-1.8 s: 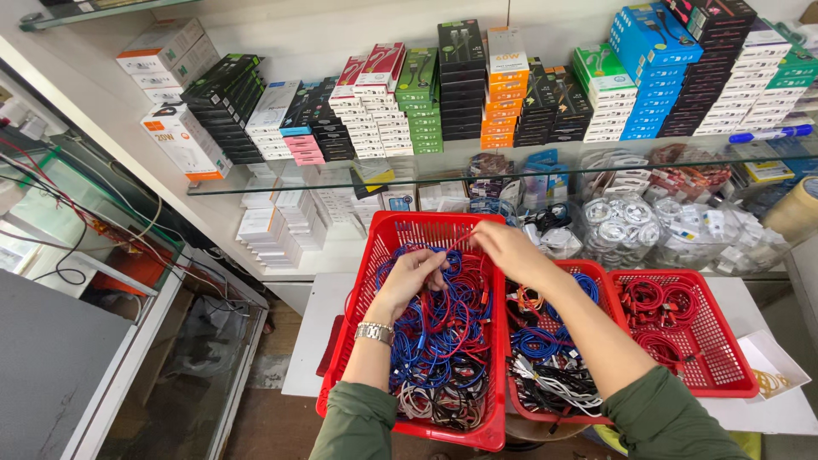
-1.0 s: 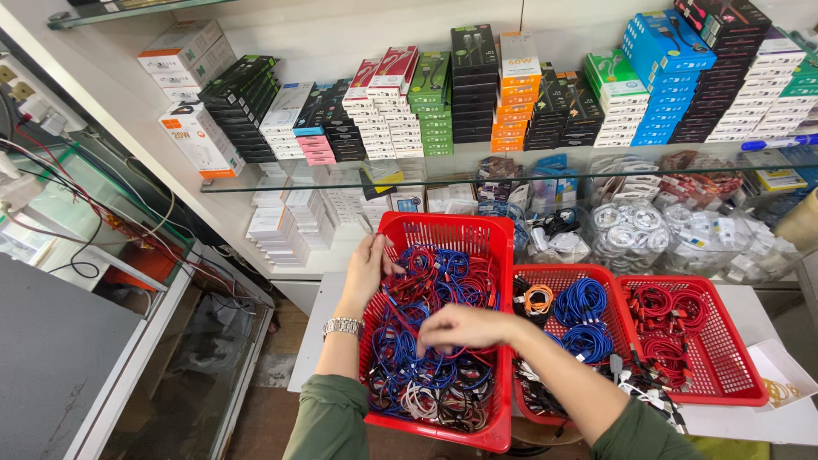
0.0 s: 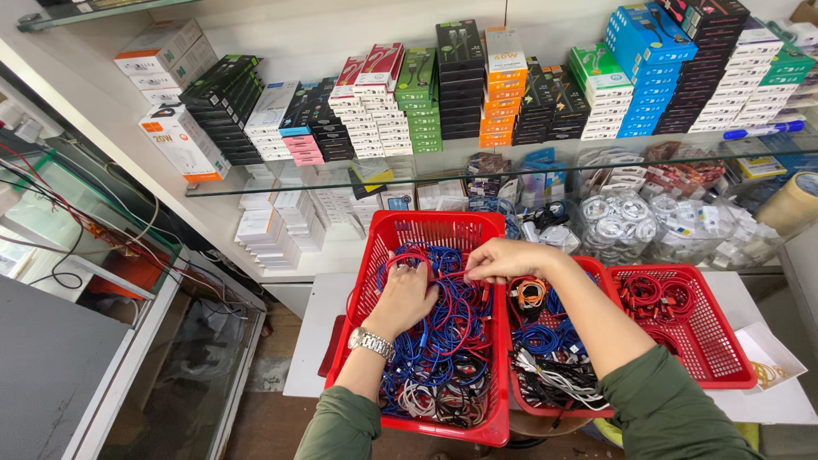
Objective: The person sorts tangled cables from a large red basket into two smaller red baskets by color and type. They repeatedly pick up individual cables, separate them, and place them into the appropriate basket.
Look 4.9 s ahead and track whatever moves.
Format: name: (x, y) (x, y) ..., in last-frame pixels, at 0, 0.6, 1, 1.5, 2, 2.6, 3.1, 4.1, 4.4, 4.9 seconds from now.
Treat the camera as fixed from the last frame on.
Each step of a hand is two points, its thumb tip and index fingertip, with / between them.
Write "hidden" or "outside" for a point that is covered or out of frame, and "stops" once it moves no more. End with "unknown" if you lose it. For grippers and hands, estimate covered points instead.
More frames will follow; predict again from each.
red braided cable: (419, 266) (417, 258) (442, 295) (419, 269) (449, 272) (435, 286) (411, 255) (431, 267) (455, 281) (425, 259)
left hand: (435, 286)/(421, 279) (427, 279)/(418, 279) (443, 284)/(441, 302) (399, 235)/(410, 233) (435, 246)/(439, 263) (439, 271)/(440, 297) (424, 238)/(424, 246) (419, 242)/(428, 250) (448, 264)/(453, 277) (421, 244)/(430, 242)
right hand: (468, 278)/(468, 284) (511, 216)/(521, 194) (474, 247)/(468, 252) (440, 309)/(425, 305) (478, 256)/(471, 264) (473, 249)/(475, 246) (442, 288)/(436, 285) (469, 262)/(457, 261) (483, 226)/(477, 232) (444, 286)/(448, 286)

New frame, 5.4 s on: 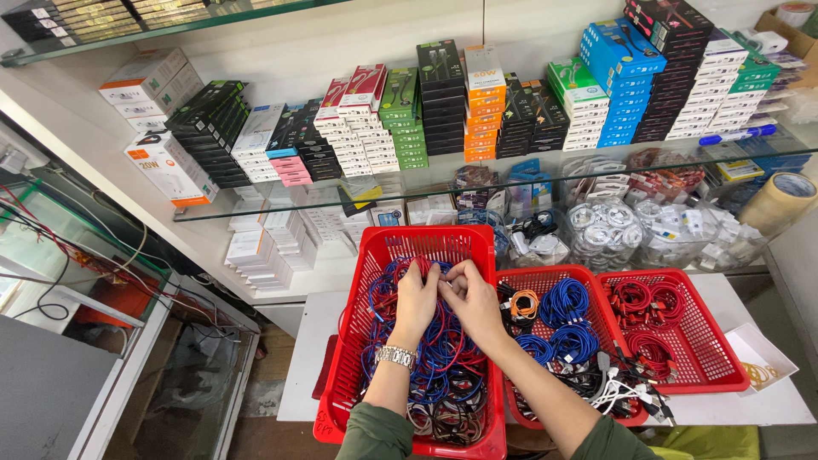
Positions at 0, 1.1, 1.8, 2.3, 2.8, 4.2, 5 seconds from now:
red braided cable: (423, 271) (465, 274) (646, 321) (659, 337) (648, 348) stops
red braided cable: hidden (394, 293) (394, 293) (394, 293) (394, 293) (399, 245) (458, 267)
left hand: (435, 263)/(430, 273) (465, 271)/(458, 263) (640, 319)/(629, 305) (660, 336)/(652, 319) (536, 271)/(534, 269) (408, 251)/(401, 248) (447, 266)/(440, 252)
right hand: (439, 287)/(449, 275) (470, 282)/(474, 273) (665, 327)/(666, 309) (672, 339)/(678, 321) (542, 271)/(539, 261) (408, 231)/(403, 223) (471, 257)/(462, 248)

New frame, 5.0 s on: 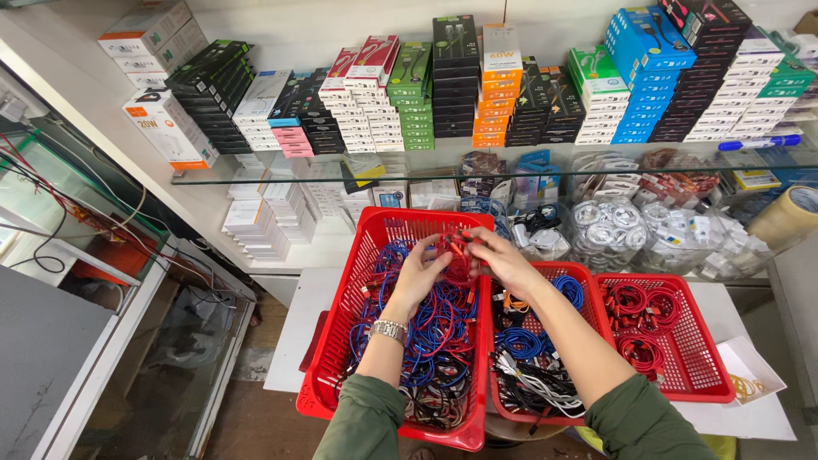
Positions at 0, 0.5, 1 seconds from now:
red braided cable: (456, 256) (407, 274) (408, 268)
left hand: (444, 254)/(439, 239) (381, 269)/(385, 274) (370, 271)/(387, 277)
right hand: (470, 247)/(462, 237) (505, 227)/(504, 217) (438, 259)/(441, 258)

